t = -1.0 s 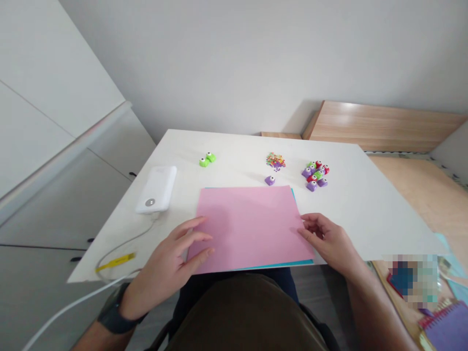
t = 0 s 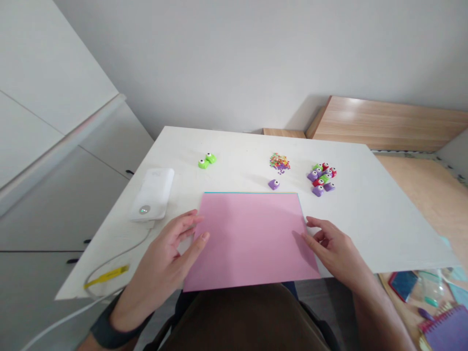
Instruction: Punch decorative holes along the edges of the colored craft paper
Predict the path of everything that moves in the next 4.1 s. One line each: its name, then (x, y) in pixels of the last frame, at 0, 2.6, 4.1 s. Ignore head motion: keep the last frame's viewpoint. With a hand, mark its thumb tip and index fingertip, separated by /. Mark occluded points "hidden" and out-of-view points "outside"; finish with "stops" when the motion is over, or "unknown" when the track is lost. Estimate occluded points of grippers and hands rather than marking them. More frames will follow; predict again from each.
stack of colored craft paper with pink top sheet: (252, 239) (248, 243) (252, 211)
left hand: (206, 236)/(200, 218) (213, 223)/(212, 204) (191, 219)/(177, 211)
right hand: (304, 233)/(305, 221) (299, 232)/(299, 221) (325, 214)/(324, 205)

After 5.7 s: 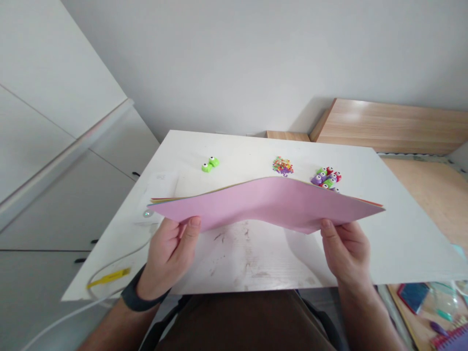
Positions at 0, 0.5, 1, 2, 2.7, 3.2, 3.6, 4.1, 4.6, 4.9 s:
stack of colored craft paper with pink top sheet: (260, 202) (260, 202) (261, 208) (255, 238) (259, 232) stops
purple craft punch: (277, 186) (277, 186) (277, 186) (277, 186) (277, 186) (277, 186) (277, 186) (277, 179) (269, 174) (269, 172)
right hand: (322, 223)/(323, 212) (322, 224)/(323, 214) (319, 226)/(319, 216) (308, 233)/(311, 239) (304, 221)/(310, 205) (299, 212)/(303, 203) (278, 186)/(280, 174) (279, 183)/(278, 179) (277, 174)/(274, 179) (280, 173)/(276, 178)

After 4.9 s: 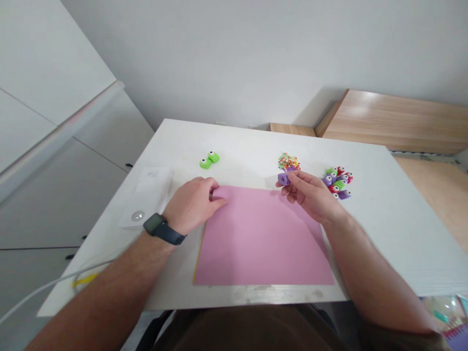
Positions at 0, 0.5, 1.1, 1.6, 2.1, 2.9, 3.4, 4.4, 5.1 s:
stack of colored craft paper with pink top sheet: (263, 234) (270, 240) stops
purple craft punch: (284, 179) (286, 179) (283, 183) (262, 186) (229, 186) (232, 185) (255, 176) (340, 201) (340, 201)
left hand: (225, 198)/(217, 193) (231, 204)/(223, 197) (232, 202)/(226, 196) (232, 199)/(227, 194) (233, 198)/(229, 197) (233, 195)/(230, 197) (229, 194)/(226, 195) stops
right hand: (290, 175)/(284, 180) (293, 173)/(287, 181) (288, 180)/(284, 178) (261, 197)/(266, 181) (235, 196)/(232, 182) (236, 196)/(233, 183) (259, 181)/(255, 173) (349, 196)/(358, 186) (209, 167)/(208, 158)

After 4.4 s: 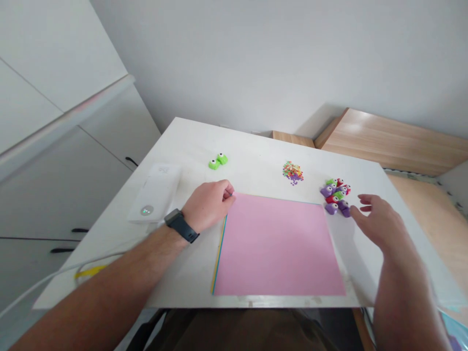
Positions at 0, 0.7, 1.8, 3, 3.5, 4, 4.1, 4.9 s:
green craft punch: (214, 164) (215, 164) (251, 184) (248, 189) (246, 189) stops
right hand: (347, 206)/(355, 197) (218, 168)/(218, 159) (251, 192)/(249, 182) (250, 198)/(248, 188) (249, 198)/(245, 189) (249, 200)/(245, 191) stops

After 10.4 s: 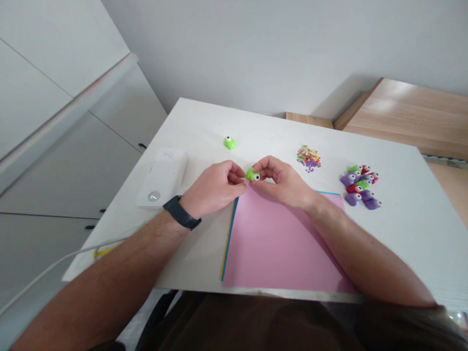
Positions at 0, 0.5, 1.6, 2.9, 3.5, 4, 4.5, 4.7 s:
right hand: (253, 183)/(254, 173) (252, 183)/(255, 173) (253, 184)/(255, 174) (252, 188)/(253, 181) (252, 189)/(252, 179) (251, 189)/(251, 179) (249, 190)/(244, 179) (249, 190)/(244, 179)

